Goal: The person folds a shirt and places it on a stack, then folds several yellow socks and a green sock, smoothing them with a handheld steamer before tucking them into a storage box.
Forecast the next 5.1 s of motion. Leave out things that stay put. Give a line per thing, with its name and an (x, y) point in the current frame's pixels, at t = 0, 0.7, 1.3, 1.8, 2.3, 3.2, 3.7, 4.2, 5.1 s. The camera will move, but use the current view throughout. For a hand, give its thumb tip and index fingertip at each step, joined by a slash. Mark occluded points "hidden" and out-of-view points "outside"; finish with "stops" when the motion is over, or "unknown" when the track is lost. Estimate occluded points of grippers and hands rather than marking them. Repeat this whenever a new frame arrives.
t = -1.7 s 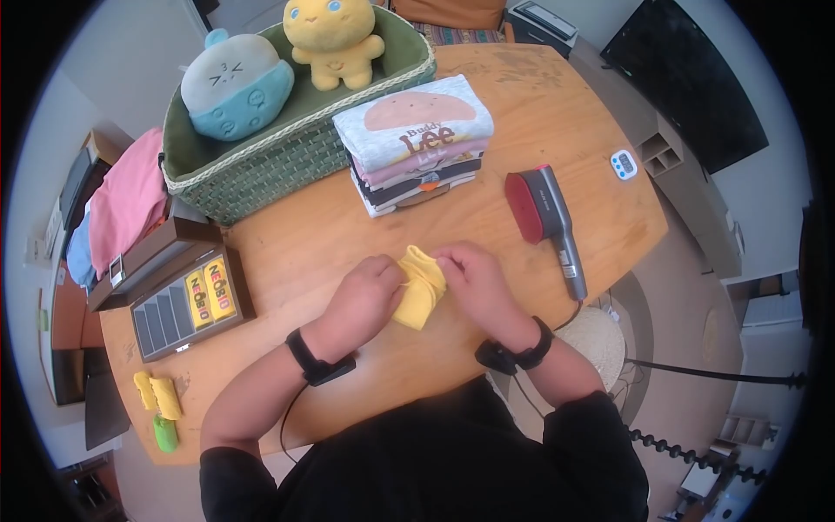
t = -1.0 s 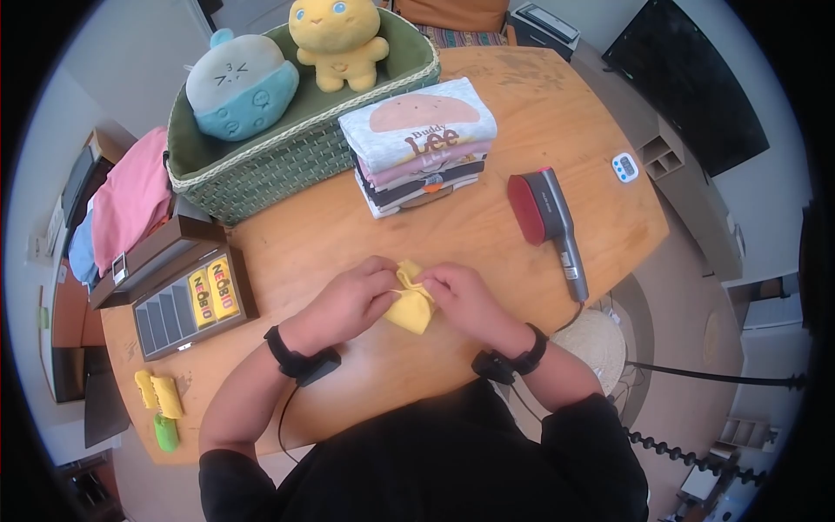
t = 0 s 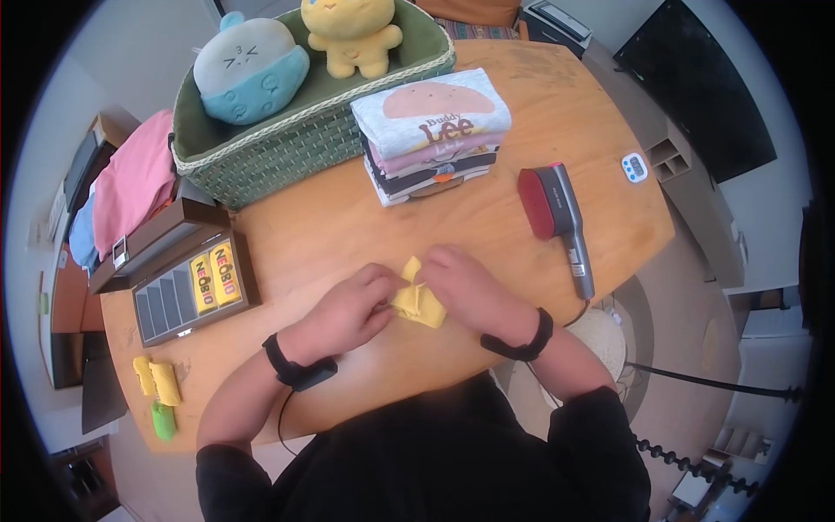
plain yellow sock: (417, 298) (423, 287) (428, 287) (433, 288) (440, 293) (431, 290) (429, 288) (426, 299) (401, 294)
left hand: (391, 313)/(400, 291) (411, 318)/(409, 310) (426, 310)/(408, 303) (417, 305)/(411, 302) (424, 299)/(418, 299) (421, 305)/(419, 305) (434, 325)/(435, 318) (417, 312)/(411, 306) (413, 346)/(416, 312)
right hand: (430, 289)/(422, 282) (433, 312)/(440, 297) (439, 316)/(442, 300) (432, 315)/(443, 298) (455, 296)/(459, 303) (439, 307)/(436, 306) (440, 312)/(441, 310) (434, 299)/(437, 284) (419, 295)/(431, 288)

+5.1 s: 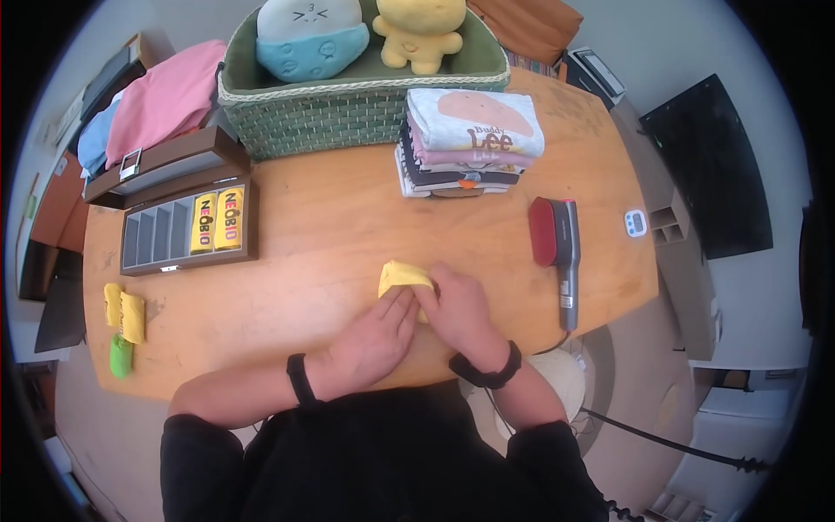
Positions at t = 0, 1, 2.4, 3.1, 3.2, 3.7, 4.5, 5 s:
plain yellow sock: (404, 282) (402, 281) (406, 281) (408, 283) (396, 287) (381, 292) (397, 294) (399, 291)
left hand: (404, 335)/(416, 302) (414, 354)/(408, 308) (401, 343)/(405, 326) (408, 346)/(411, 323) (403, 355)/(404, 324) (379, 361)/(384, 325) (369, 330)/(376, 320) (373, 314)/(382, 304)
right hand: (420, 287)/(432, 284) (416, 313)/(427, 314) (372, 310)/(375, 307) (396, 318)/(399, 308) (397, 313)/(401, 305) (392, 307)/(393, 300) (388, 327)/(395, 321) (385, 319)/(395, 313)

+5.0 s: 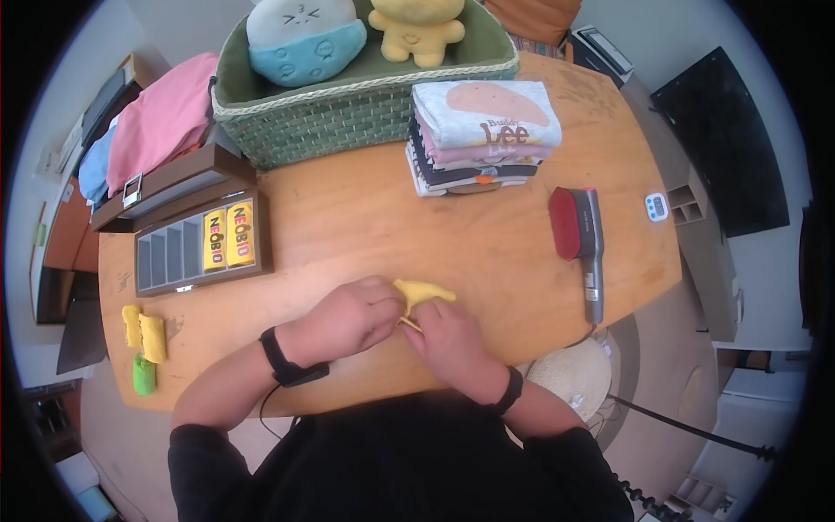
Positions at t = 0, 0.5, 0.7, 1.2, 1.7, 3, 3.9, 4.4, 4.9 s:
plain yellow sock: (420, 296) (418, 296) (417, 297) (419, 299) (419, 303) (409, 300) (404, 303) (401, 306) (403, 294)
left hand: (394, 322)/(403, 312) (395, 300)/(401, 299) (394, 297)/(396, 297) (399, 316)/(395, 297) (388, 310)/(387, 291) (391, 293)/(389, 281) (369, 330)/(371, 327) (382, 374)/(401, 352) (406, 370)/(410, 324)
right hand: (407, 325)/(417, 319) (406, 320)/(422, 312) (406, 320)/(421, 310) (414, 325)/(426, 319) (427, 337)/(430, 335) (414, 301)/(421, 280) (419, 295)/(424, 282) (414, 328)/(421, 315) (423, 326)/(429, 321)

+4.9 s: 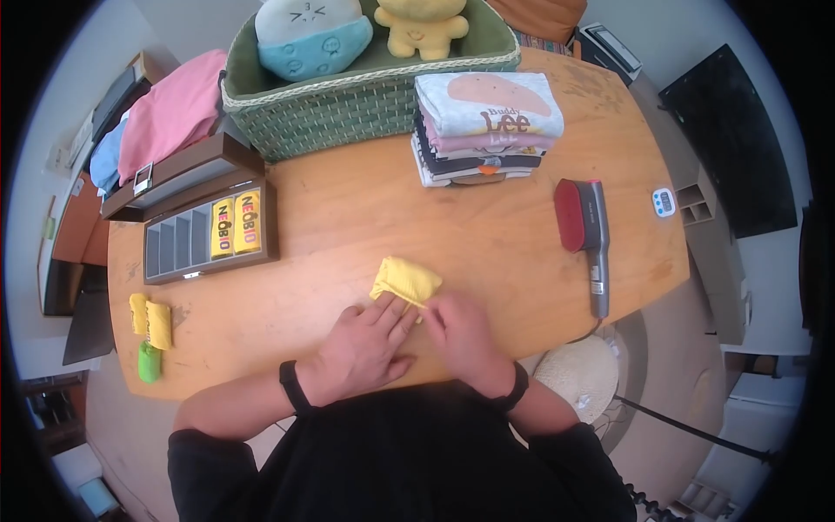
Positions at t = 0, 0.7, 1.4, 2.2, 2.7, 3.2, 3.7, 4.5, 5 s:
plain yellow sock: (406, 282) (385, 273) (394, 264) (402, 280) (402, 290) (406, 286) (402, 286) (398, 293) (398, 293)
left hand: (408, 358)/(412, 311) (413, 361)/(404, 318) (409, 364)/(402, 318) (404, 355)/(404, 313) (381, 339)/(385, 323) (377, 311)/(382, 302) (369, 302)/(369, 291) (354, 314)/(357, 306) (356, 315)/(360, 310)
right hand: (425, 314)/(431, 309) (386, 286)/(402, 280) (369, 308)/(374, 301) (425, 308)/(432, 303) (407, 332)/(414, 328) (394, 318)/(414, 320) (396, 311)/(416, 317) (401, 325)/(415, 320) (408, 337)/(412, 323)

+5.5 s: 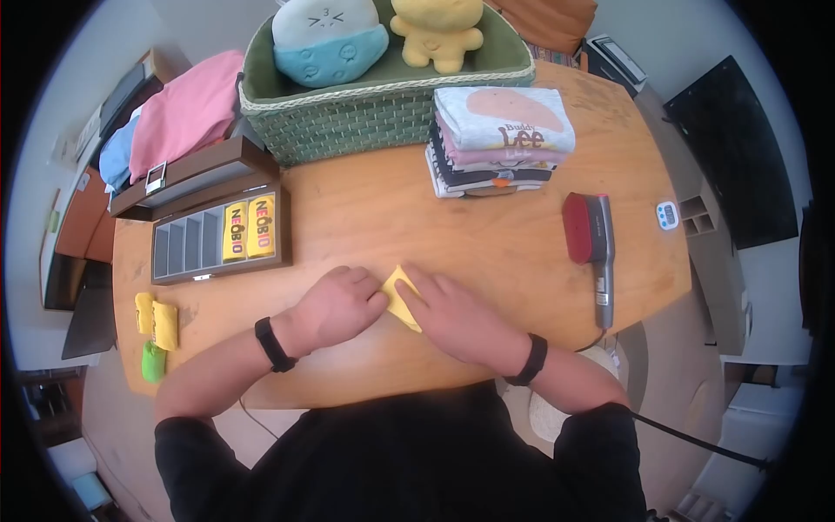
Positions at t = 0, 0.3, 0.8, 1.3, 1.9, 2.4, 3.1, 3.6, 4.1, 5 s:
plain yellow sock: (402, 298) (401, 277) (389, 255) (374, 236) (390, 245) (385, 247) (390, 248) (371, 228) (383, 239) (380, 241)
left hand: (370, 311)/(367, 308) (397, 299)/(388, 275) (386, 236)/(396, 234) (360, 212)/(369, 217) (380, 245)/(373, 233) (375, 244)/(373, 238) (355, 221)/(366, 236) (346, 224)/(353, 232) (356, 230)/(361, 240) (352, 231)/(359, 239)
right hand: (426, 317)/(404, 284) (414, 298)/(403, 265) (395, 265)/(385, 240) (400, 273)/(398, 240) (422, 255)/(430, 245) (412, 246)/(412, 242) (409, 232)/(411, 240) (408, 241)/(407, 240) (409, 244)/(414, 246) (400, 253)/(403, 255)

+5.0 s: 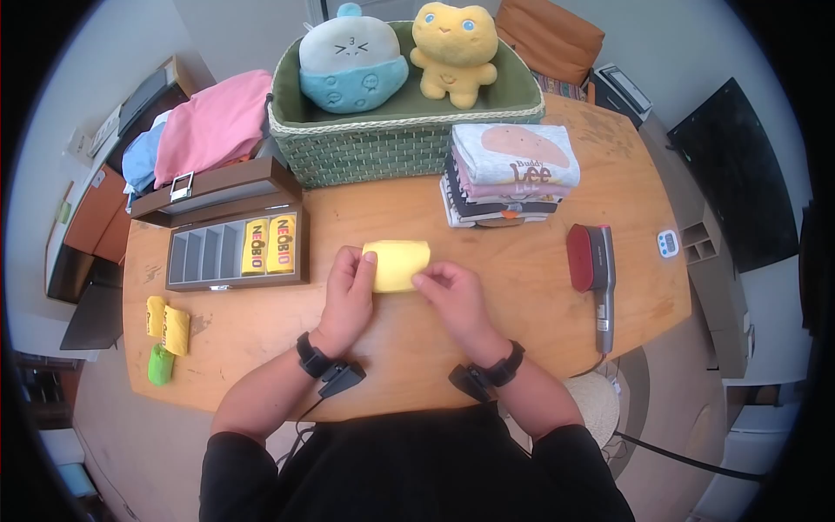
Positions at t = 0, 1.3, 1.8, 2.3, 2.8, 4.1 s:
plain yellow sock: (397, 265) (397, 272) (399, 268) (395, 280) (356, 315) (188, 244)
left hand: (370, 254)/(376, 262) (366, 253)/(371, 267) (371, 251)/(372, 263) (359, 252)/(361, 245) (365, 339)/(343, 286) (182, 251)/(169, 242)
right hand: (414, 278)/(416, 280) (415, 267)/(425, 286) (425, 257)/(427, 250) (413, 254)/(411, 259) (346, 286)/(348, 288) (358, 336)/(359, 329)

